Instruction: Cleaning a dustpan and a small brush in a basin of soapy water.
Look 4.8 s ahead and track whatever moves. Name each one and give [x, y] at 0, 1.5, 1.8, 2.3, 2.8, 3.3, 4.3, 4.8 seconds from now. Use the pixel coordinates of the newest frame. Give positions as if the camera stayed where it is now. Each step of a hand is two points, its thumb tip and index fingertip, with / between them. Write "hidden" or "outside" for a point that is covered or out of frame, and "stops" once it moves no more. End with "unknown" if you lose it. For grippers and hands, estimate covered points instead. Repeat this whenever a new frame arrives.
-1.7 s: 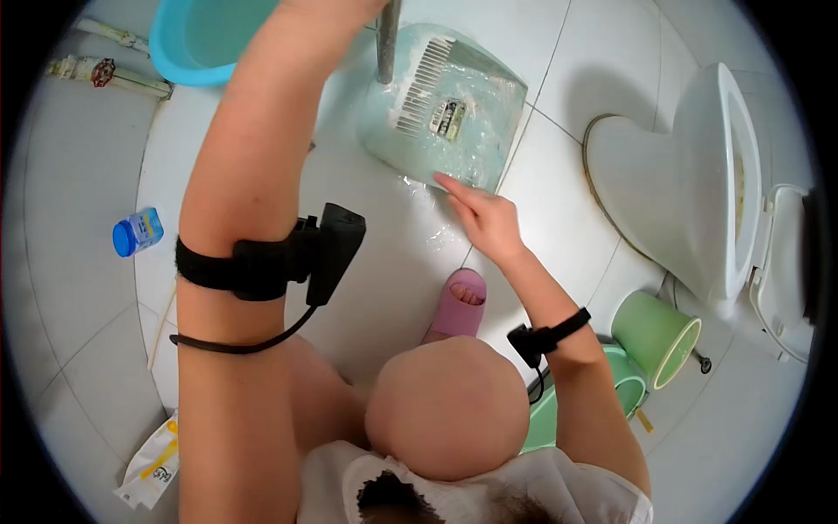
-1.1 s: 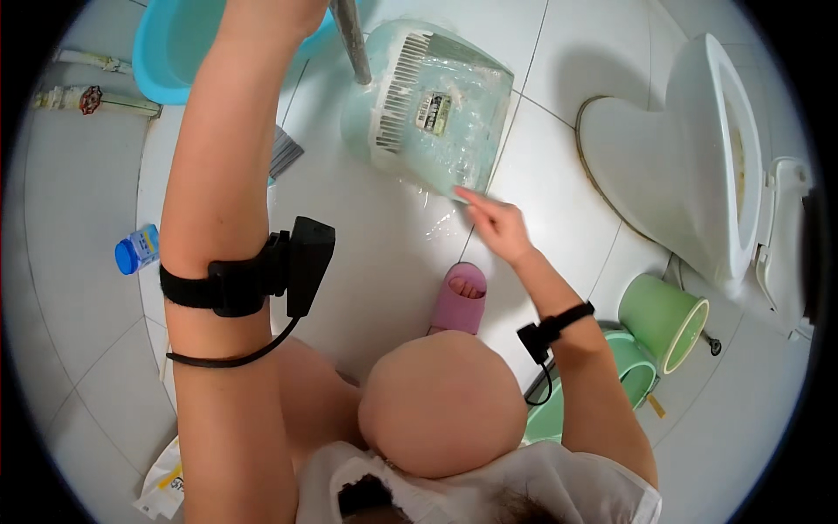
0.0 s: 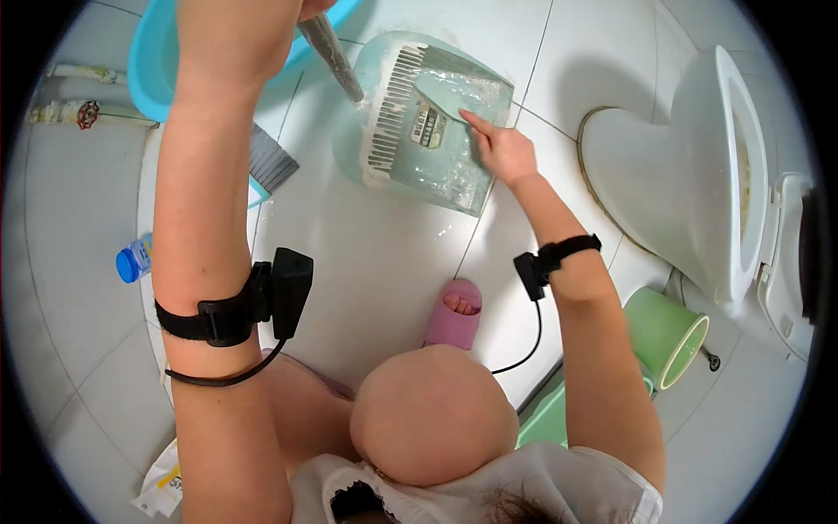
pale green dustpan with long metal handle: [423, 121] hidden [432, 106] [466, 114] [464, 107] [465, 108] [453, 117] [445, 119]
pale green scrub brush: [445, 100] [430, 86] [468, 104] [404, 132] [402, 123] [398, 141] [422, 162] [403, 176]
right hand: [476, 135]/[460, 115] [465, 99]/[437, 85] [506, 142]/[491, 111] [421, 150]/[413, 125] [422, 141]/[405, 122] [420, 155]/[403, 132] [459, 162]/[447, 151] [449, 176]/[443, 175]

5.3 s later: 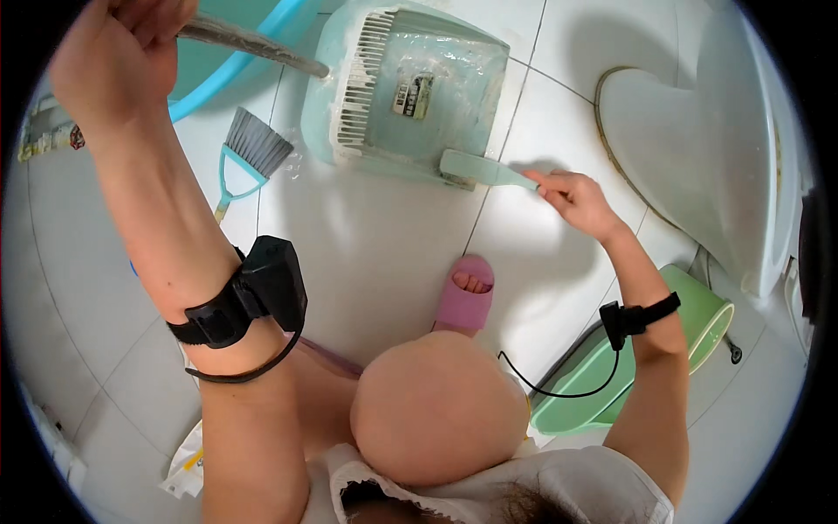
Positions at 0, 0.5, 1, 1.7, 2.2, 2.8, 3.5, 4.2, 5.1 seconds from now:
pale green dustpan with long metal handle: [406, 92] [399, 94] [403, 96] [374, 139] [405, 140] [362, 165] [385, 166] [456, 161] [425, 101]
pale green scrub brush: [484, 170] [476, 186] [478, 174] [412, 178] [417, 162] [425, 72] [489, 34] [538, 59] [430, 166]
right hand: [538, 185]/[523, 171] [525, 217]/[502, 208] [514, 210]/[498, 204] [465, 224]/[455, 195] [453, 213]/[451, 186] [468, 108]/[457, 83] [511, 67]/[511, 52] [559, 165]/[570, 116] [529, 227]/[508, 198]

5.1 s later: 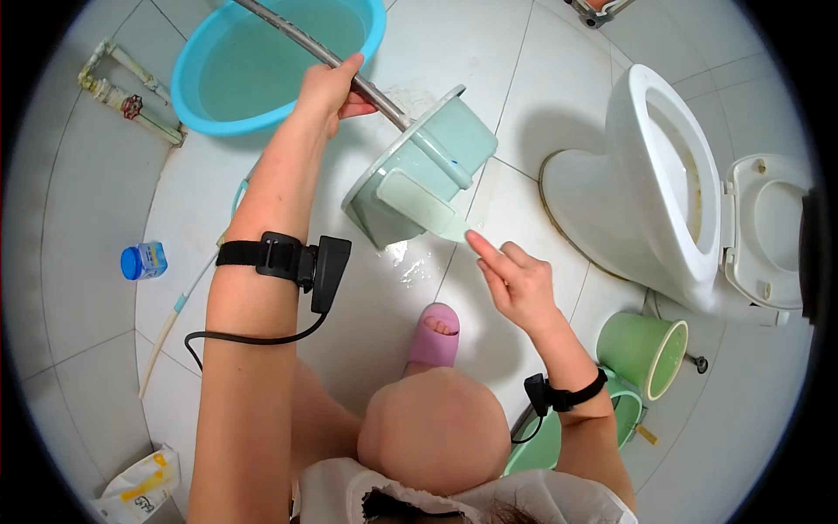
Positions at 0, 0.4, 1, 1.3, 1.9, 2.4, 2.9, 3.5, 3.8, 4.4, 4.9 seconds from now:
pale green dustpan with long metal handle: [422, 168] [407, 163] [399, 159] [398, 161] [393, 161] [391, 156] [368, 143] [346, 148] [353, 144] [351, 142] [347, 152]
pale green scrub brush: [426, 207] [417, 148] [439, 121] [425, 131] [432, 122] [418, 167] [462, 135] [390, 107] [447, 124] [431, 139] [376, 126]
left hand: [367, 55]/[365, 75] [381, 85]/[384, 93] [376, 84]/[381, 93] [369, 86]/[373, 96] [364, 83]/[365, 93] [361, 83]/[364, 92] [295, 40]/[297, 59] [259, 54]/[264, 76] [267, 54]/[272, 76] [266, 49]/[270, 71] [263, 48]/[265, 72]
right hand: [495, 255]/[480, 228] [473, 218]/[452, 185] [499, 168]/[488, 137] [483, 187]/[465, 161] [501, 158]/[485, 137] [492, 203]/[476, 179] [499, 168]/[491, 152] [454, 138]/[448, 115] [478, 153]/[473, 130] [475, 192]/[470, 168] [449, 177]/[443, 152]

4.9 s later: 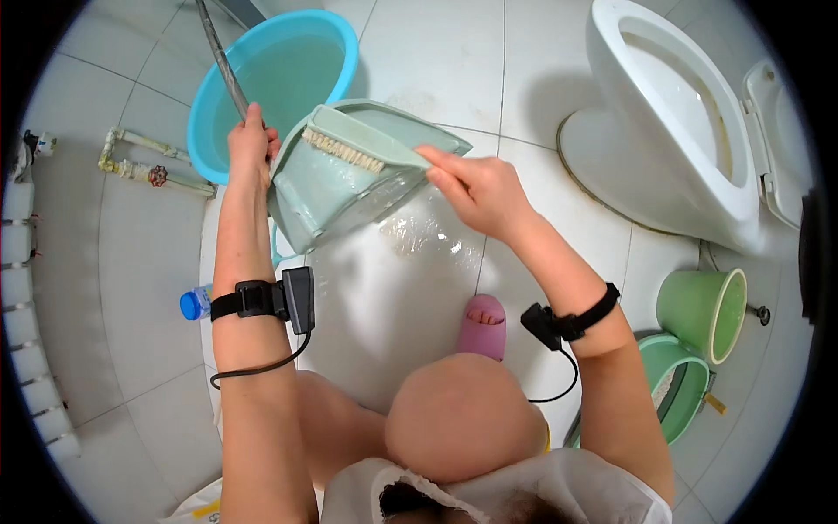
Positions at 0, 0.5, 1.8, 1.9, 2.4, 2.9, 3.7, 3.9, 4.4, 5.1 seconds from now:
pale green dustpan with long metal handle: [356, 170] [350, 169] [417, 144] [420, 142] [427, 137] [430, 128] [437, 120] [437, 119] [426, 115] [444, 111]
pale green scrub brush: [367, 141] [387, 117] [404, 137] [384, 163] [412, 191] [425, 207] [409, 157] [405, 178] [422, 203] [414, 116]
left hand: [251, 100]/[261, 119] [243, 103]/[254, 121] [347, 100]/[366, 117] [355, 98]/[373, 116] [397, 107]/[387, 110] [403, 107]/[395, 112] [391, 94]/[410, 112] [389, 93]/[409, 107] [375, 91]/[394, 104] [384, 102]/[410, 113]
right hand: [449, 171]/[438, 148] [442, 155]/[435, 134] [460, 196]/[443, 157] [453, 216]/[428, 174] [463, 245]/[439, 210] [455, 236]/[454, 212] [412, 218]/[417, 212] [413, 225]/[420, 225] [444, 238]/[452, 236] [401, 159]/[391, 186]

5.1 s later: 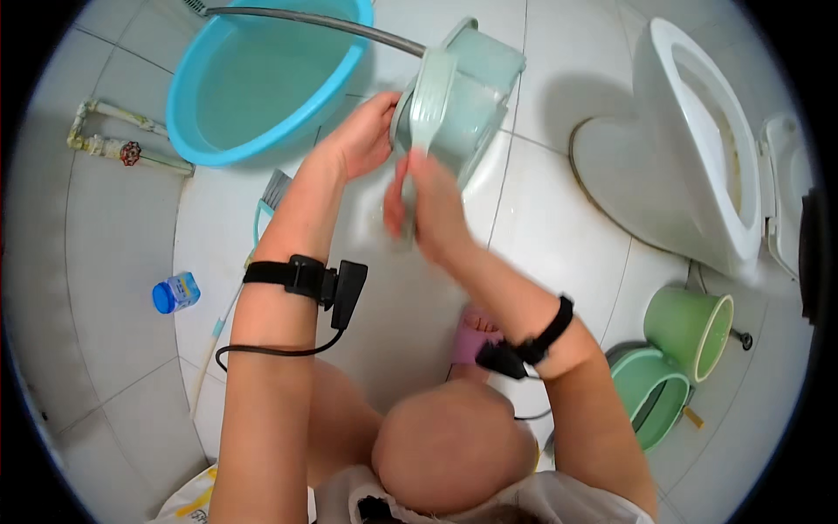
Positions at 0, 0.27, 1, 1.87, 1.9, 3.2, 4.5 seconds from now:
pale green dustpan with long metal handle: [461, 105] [453, 115] [432, 107] [430, 108] [428, 107] [428, 96] [434, 106]
pale green scrub brush: [429, 107] [403, 158] [449, 142] [480, 139] [474, 142] [426, 165] [455, 161]
left hand: [394, 88]/[422, 103] [390, 100]/[419, 105] [406, 75]/[390, 94] [388, 79]/[370, 91] [386, 77]/[368, 89] [382, 67]/[374, 85] [382, 64]/[374, 81]
right hand: [411, 156]/[396, 184] [404, 200]/[396, 240] [457, 192]/[439, 226] [480, 148]/[458, 172] [478, 147]/[458, 171] [426, 199]/[412, 215] [420, 192]/[409, 218]

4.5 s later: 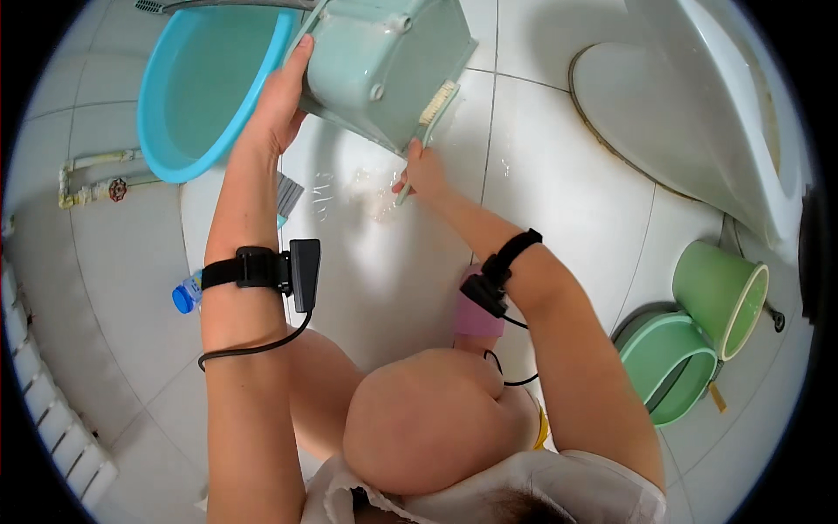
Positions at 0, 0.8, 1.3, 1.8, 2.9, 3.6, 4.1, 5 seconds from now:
pale green scrub brush: [436, 113] [459, 73] [393, 154] [414, 157] [397, 146] [404, 132] [428, 155] [398, 139]
left hand: [307, 38]/[317, 53] [304, 39]/[319, 57] [310, 33]/[317, 48] [315, 33]/[332, 50] [321, 31]/[331, 56] [327, 33]/[335, 53] [330, 28]/[340, 50] [322, 31]/[337, 52]
right hand: [402, 153]/[396, 182] [435, 121]/[438, 129] [358, 207]/[362, 219] [439, 191]/[455, 180] [437, 171]/[452, 176] [444, 166]/[462, 170] [460, 154]/[480, 156] [432, 157]/[450, 165]

